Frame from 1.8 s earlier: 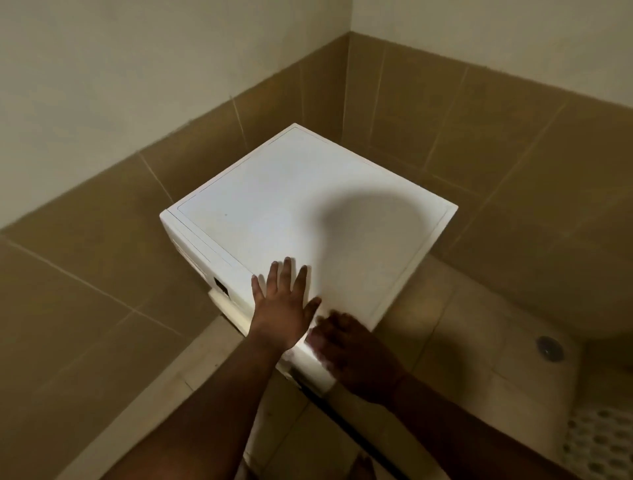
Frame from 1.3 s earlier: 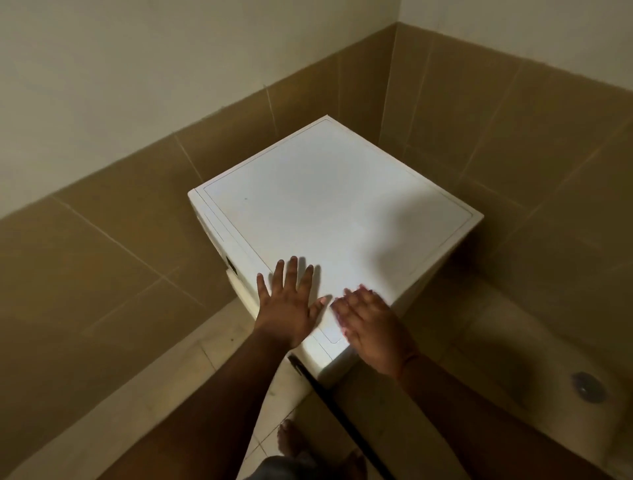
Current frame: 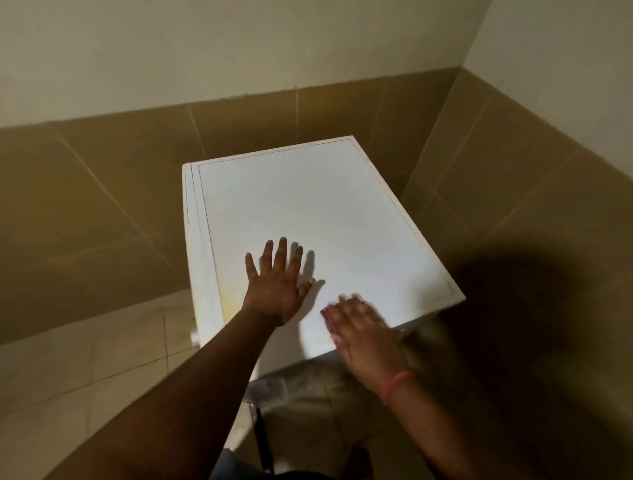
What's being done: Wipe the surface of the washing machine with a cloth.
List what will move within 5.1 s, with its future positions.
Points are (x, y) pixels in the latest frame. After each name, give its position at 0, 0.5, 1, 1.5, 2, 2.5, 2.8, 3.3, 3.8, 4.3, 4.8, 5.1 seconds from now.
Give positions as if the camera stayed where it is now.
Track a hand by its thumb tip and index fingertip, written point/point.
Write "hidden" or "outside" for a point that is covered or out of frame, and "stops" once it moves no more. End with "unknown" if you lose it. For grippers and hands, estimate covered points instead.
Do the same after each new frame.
red and white checkered cloth: (341, 312) (415, 284) (419, 272) (371, 272) (298, 280) (216, 299) (209, 294) (259, 277) (334, 261) (399, 237) (373, 231) (312, 249)
left hand: (311, 276)/(297, 243) (356, 289)/(336, 256) (350, 302)/(328, 268) (300, 303)/(281, 269) (226, 313)/(205, 282) (178, 310)/(156, 285) (175, 287)/(160, 261) (225, 273)/(210, 245) (287, 266)/(267, 239) (306, 257)/(286, 230) (288, 253)/(269, 225) (244, 256)/(229, 230)
right hand: (337, 334)/(330, 307) (414, 300)/(404, 278) (416, 280)/(412, 259) (361, 286)/(358, 267) (288, 298)/(286, 278) (214, 319)/(207, 297) (206, 313)/(200, 293) (261, 297)/(252, 277) (339, 274)/(330, 258) (389, 244)/(387, 235) (373, 239)/(368, 228) (315, 258)/(310, 247)

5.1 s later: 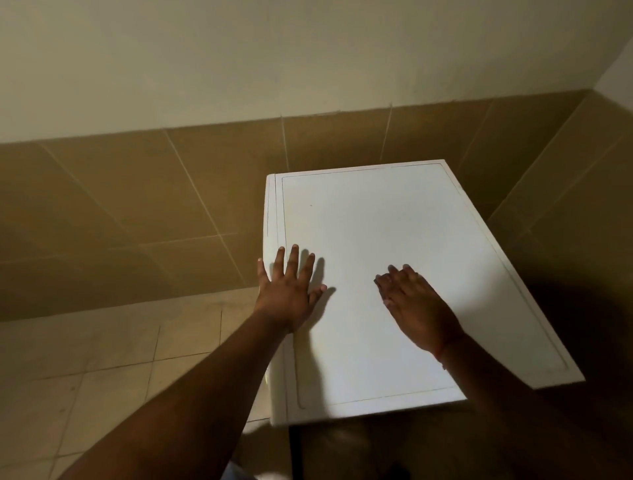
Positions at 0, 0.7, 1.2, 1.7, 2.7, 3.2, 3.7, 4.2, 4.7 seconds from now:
red and white checkered cloth: (392, 282) (273, 303) (298, 286) (385, 281) (489, 253) (415, 245) (314, 252) (295, 246) (399, 237)
left hand: (323, 282)/(310, 250) (260, 272)/(246, 246) (253, 270)/(238, 244) (310, 271)/(298, 242) (336, 263)/(322, 234) (311, 264)/(297, 237) (270, 265)/(255, 240) (245, 265)/(229, 241) (286, 253)/(272, 230)
right hand: (395, 295)/(388, 279) (270, 321)/(263, 301) (303, 302)/(291, 283) (393, 293)/(382, 277) (479, 254)/(481, 252) (408, 250)/(404, 239) (307, 269)/(302, 252) (295, 260)/(287, 242) (401, 241)/(396, 231)

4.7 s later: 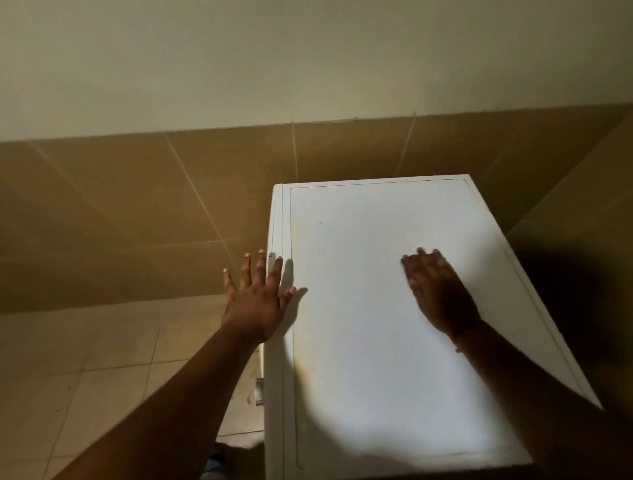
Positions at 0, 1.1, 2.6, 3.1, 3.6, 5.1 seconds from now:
red and white checkered cloth: (417, 265) (465, 258) (298, 246) (325, 248) (333, 228) (453, 228)
left hand: (292, 284)/(278, 254) (324, 295)/(309, 263) (237, 240)/(238, 212) (237, 242)/(247, 212) (272, 201)/(288, 182) (368, 210)/(381, 195)
right hand: (421, 272)/(414, 258) (454, 264)/(451, 249) (291, 255)/(302, 241) (316, 260)/(327, 242) (322, 236)/(334, 222) (441, 232)/(451, 223)

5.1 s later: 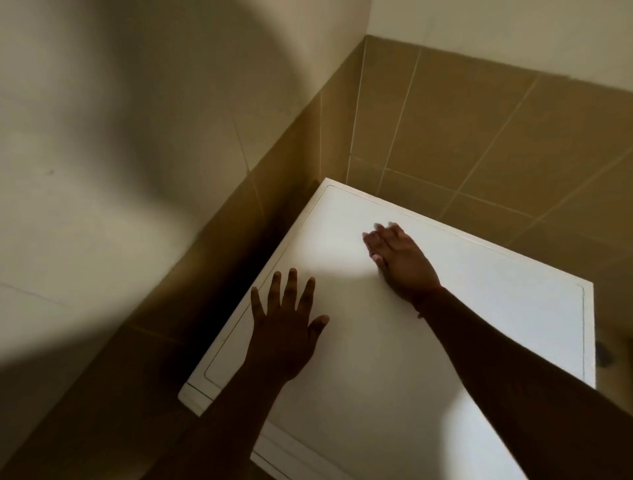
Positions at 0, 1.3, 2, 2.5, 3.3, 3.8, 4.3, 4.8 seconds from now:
red and white checkered cloth: (380, 240) (361, 194) (312, 203) (283, 244) (258, 359) (324, 326) (301, 291) (364, 310)
left hand: (326, 312)/(309, 278) (306, 293)/(289, 268) (287, 305)/(267, 281) (258, 340)/(236, 312) (177, 463)/(171, 409) (223, 455)/(213, 405) (255, 401)/(236, 357) (264, 392)/(241, 346)
right hand: (379, 253)/(370, 235) (356, 205)/(357, 194) (306, 213)/(301, 199) (279, 255)/(274, 235) (253, 379)/(248, 345) (324, 347)/(318, 320) (308, 308)/(298, 288) (369, 328)/(360, 305)

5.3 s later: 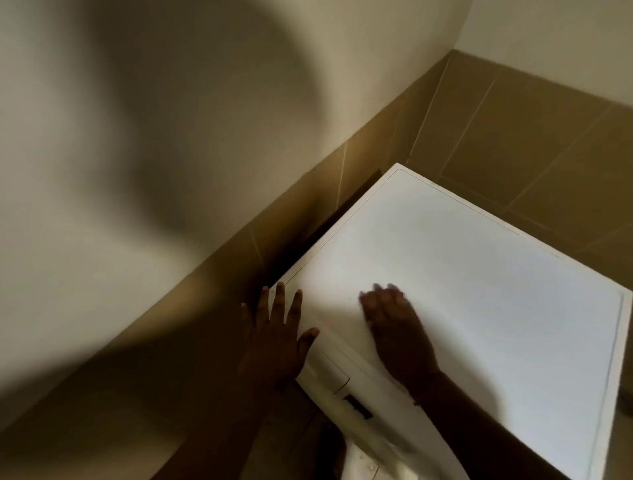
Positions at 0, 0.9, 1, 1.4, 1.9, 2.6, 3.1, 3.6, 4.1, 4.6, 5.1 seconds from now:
red and white checkered cloth: (377, 301) (258, 292) (253, 298) hidden hidden (266, 310) (284, 329) (312, 351) (321, 364) (319, 362) (317, 359)
left hand: (316, 324)/(296, 288) (214, 423)/(205, 371) (218, 427)/(208, 372) (240, 404)/(213, 368) (244, 427)/(217, 403) (251, 420)/(226, 393) (261, 422)/(231, 385) (255, 430)/(229, 401) (251, 436)/(223, 414) (247, 442)/(222, 425) (250, 425)/(226, 407)
right hand: (377, 316)/(369, 294) (262, 310)/(250, 289) (259, 318)/(246, 299) (259, 327)/(249, 310) unknown

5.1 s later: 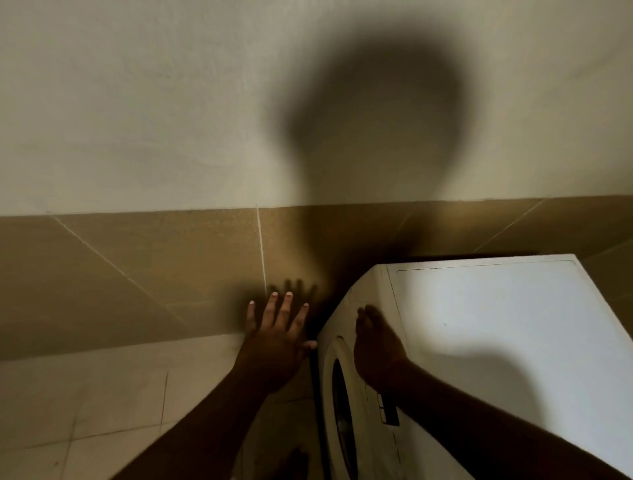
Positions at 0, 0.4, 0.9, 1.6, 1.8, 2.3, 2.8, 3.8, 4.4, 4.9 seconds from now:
red and white checkered cloth: (384, 345) (389, 339) (395, 375) (403, 397) (412, 429) (404, 377) (376, 415) (387, 394) (376, 415) (379, 421)
left hand: (312, 340)/(298, 316) (338, 316)/(335, 278) (349, 322)/(367, 292) (378, 377)/(393, 338) (381, 388)/(400, 344) (399, 378)/(418, 348) (452, 379)/(474, 355) (432, 371)/(453, 348) (431, 371)/(453, 351) (439, 384)/(461, 364)
right hand: (349, 349)/(354, 321) (397, 369)/(383, 340) (397, 400)/(390, 364) (394, 417)/(395, 383) (405, 450)/(402, 414) (399, 395)/(415, 369) (364, 409)/(377, 399) (388, 379)/(390, 402) (384, 387)/(385, 405) (387, 414)/(392, 419)

